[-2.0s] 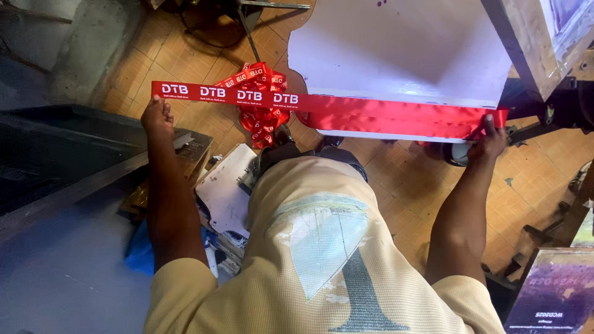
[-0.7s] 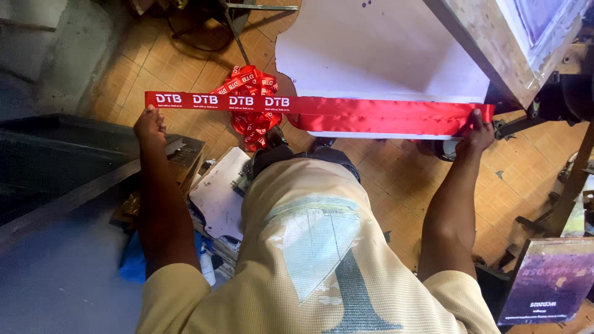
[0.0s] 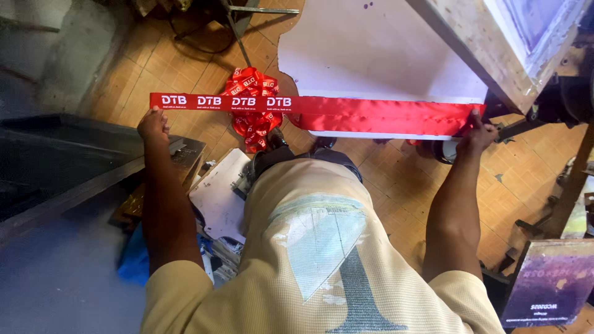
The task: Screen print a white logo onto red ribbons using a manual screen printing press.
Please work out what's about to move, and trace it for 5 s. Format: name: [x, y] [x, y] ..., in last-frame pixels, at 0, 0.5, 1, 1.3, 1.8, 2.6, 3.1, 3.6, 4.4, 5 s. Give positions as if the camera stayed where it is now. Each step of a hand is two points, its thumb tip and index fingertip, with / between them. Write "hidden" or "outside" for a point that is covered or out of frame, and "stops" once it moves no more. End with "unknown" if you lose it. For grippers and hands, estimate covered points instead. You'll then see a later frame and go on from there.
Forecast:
red satin ribbon: [320, 105] [376, 112] [376, 112] [376, 112] [376, 112] hidden hidden hidden hidden hidden
wooden screen printing frame: [515, 28] [515, 28] [515, 28] [515, 28] outside outside [420, 50] [379, 70] [367, 58] [334, 74]
dark gray squeegee: hidden hidden outside outside outside outside [573, 36] [468, 64] [447, 57] [440, 134]
left hand: [161, 108]/[161, 108] [312, 115]/[307, 110] [316, 123]/[312, 107] [332, 124]/[326, 115] [332, 138]/[327, 139] [242, 116]/[261, 105] [265, 152]/[258, 142] [270, 140]/[268, 132] [268, 125]/[274, 125] [268, 125]/[274, 137]
right hand: [478, 108]/[488, 126] [348, 112]/[355, 107] [440, 117]/[447, 113] [371, 122]/[372, 118] [448, 93]/[453, 93] [411, 187]/[415, 179] [532, 51]/[560, 40] [453, 71]/[465, 57] [459, 67]/[457, 66] [455, 140]/[459, 141]

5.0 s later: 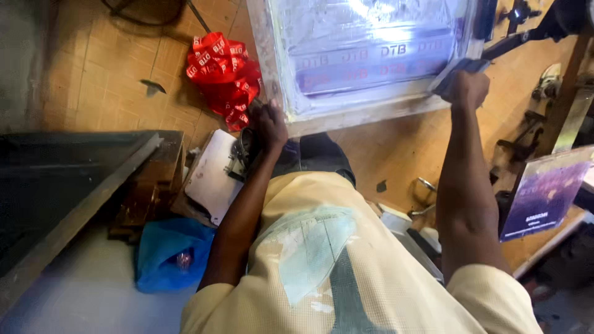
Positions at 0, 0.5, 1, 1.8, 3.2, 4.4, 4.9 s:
wooden screen printing frame: [367, 28] [359, 34] [341, 40] [334, 36] [371, 12] [344, 31] [359, 22]
dark gray squeegee: [457, 73] [396, 93] [342, 101] [305, 106] [402, 32] [275, 106] [407, 64]
right hand: [463, 77]/[466, 77] [400, 82]/[405, 86] [354, 95]/[361, 97] [331, 96]/[332, 95] [405, 51]/[402, 33] [314, 87]/[308, 85] [423, 56]/[428, 51]

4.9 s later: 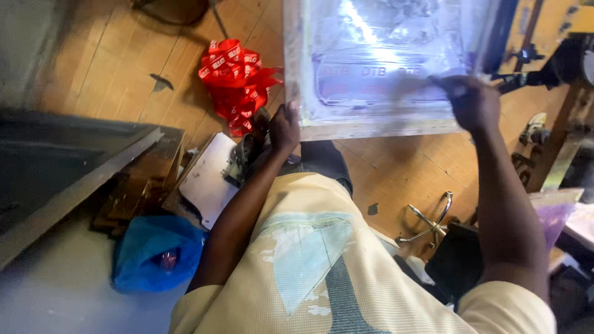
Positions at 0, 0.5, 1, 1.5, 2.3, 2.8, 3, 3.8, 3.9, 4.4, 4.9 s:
wooden screen printing frame: [390, 42] [387, 46] [385, 46] [393, 45] [388, 51] [383, 50] [382, 57] [382, 50] [381, 47] [386, 55] [383, 53]
dark gray squeegee: [427, 85] [507, 44] [506, 62] [459, 88] [332, 68] [475, 89] [407, 89] [482, 73] [478, 73] [366, 64] [325, 57]
left hand: [292, 105]/[294, 111] [289, 109]/[286, 103] [288, 107]/[283, 104] [297, 101]/[299, 102] [293, 114]/[282, 109] [291, 113]/[284, 108] [289, 114]/[286, 112] [291, 116]/[289, 118] [290, 115]/[288, 121] stops
right hand: [436, 84]/[440, 80] [481, 60]/[487, 48] [475, 78]/[482, 67] [435, 109]/[440, 104] [306, 107]/[316, 85] [462, 100]/[471, 104] [397, 115]/[399, 109] [470, 90]/[476, 86] [468, 88]/[473, 89] [362, 98]/[364, 89] [320, 91]/[326, 86]

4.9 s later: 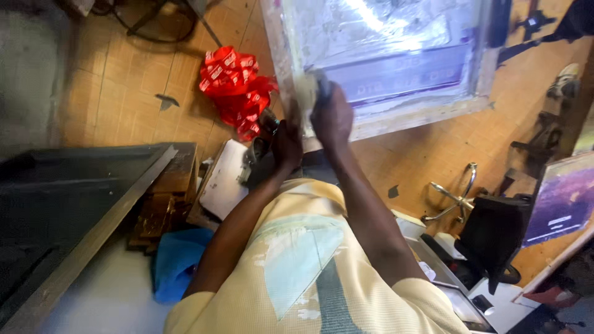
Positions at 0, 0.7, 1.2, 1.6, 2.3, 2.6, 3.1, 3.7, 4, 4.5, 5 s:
wooden screen printing frame: [381, 45] [377, 27] [364, 24] [377, 25] outside outside outside outside stops
dark gray squeegee: [314, 90] [534, 3] outside outside outside outside outside hidden hidden hidden hidden
left hand: [294, 123]/[291, 129] [291, 117]/[294, 120] [288, 116]/[289, 125] [295, 114]/[298, 126] [376, 120]/[360, 150] [368, 127]/[390, 129] [360, 135]/[353, 112] [322, 124]/[325, 130] [308, 113]/[302, 111] [294, 106]/[299, 103] [311, 103]/[310, 102]
right hand: [321, 95]/[326, 88] outside outside [432, 90]/[430, 87] [449, 190]/[472, 183] [497, 187]/[516, 179] [498, 125]/[507, 123] [476, 97]/[484, 96] [444, 92]/[452, 89] [512, 58]/[492, 53] [496, 66]/[506, 58]

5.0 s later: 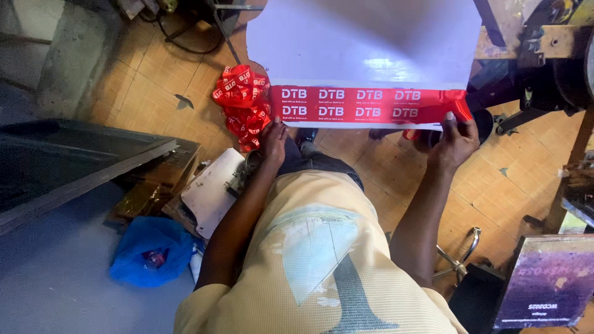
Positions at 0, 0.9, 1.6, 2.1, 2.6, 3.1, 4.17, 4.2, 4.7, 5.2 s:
red satin ribbon: [353, 114] [338, 102] [312, 107] [302, 108] [304, 110] stops
left hand: [277, 119]/[279, 118] [183, 109]/[183, 104] [156, 114]/[155, 108] [135, 105]/[142, 106] [145, 120]/[146, 119] [144, 114]/[150, 117] [144, 113]/[147, 116] [144, 113]/[147, 115] [140, 110]/[144, 113] [147, 114]/[148, 116]
right hand: [447, 115]/[457, 108] [489, 105]/[496, 106] [457, 109]/[459, 112] [460, 110]/[462, 124] [459, 111]/[462, 125] [460, 111]/[465, 126] [455, 113]/[460, 118] stops

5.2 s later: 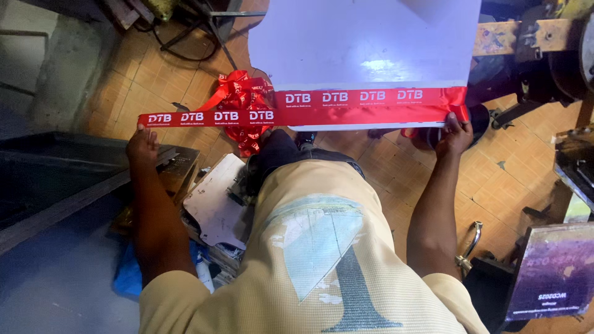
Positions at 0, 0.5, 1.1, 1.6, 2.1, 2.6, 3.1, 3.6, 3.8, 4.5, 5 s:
red satin ribbon: [355, 97] [355, 97] [355, 97] [351, 101] [353, 101] [359, 104] [387, 110] [342, 103] [324, 105] [305, 102] [304, 103]
red satin ribbon: [299, 116] [302, 115] [352, 117] stops
left hand: [141, 124]/[143, 125] [145, 122]/[153, 126] [314, 143]/[317, 123] [249, 99]/[267, 112] [257, 103]/[265, 102] [275, 114]/[273, 115] [280, 113]/[283, 119] [179, 112]/[185, 114] [158, 112]/[166, 117] [131, 111]/[138, 118] [134, 111]/[140, 115]
right hand: [450, 109]/[456, 114] [456, 112]/[469, 123] [328, 146]/[324, 137] [459, 100]/[460, 99] [478, 93]/[447, 89] [478, 100]/[482, 108] [556, 142]/[549, 116] [493, 94]/[496, 100] [471, 94]/[476, 103] [460, 94]/[461, 103] [461, 98]/[465, 101]

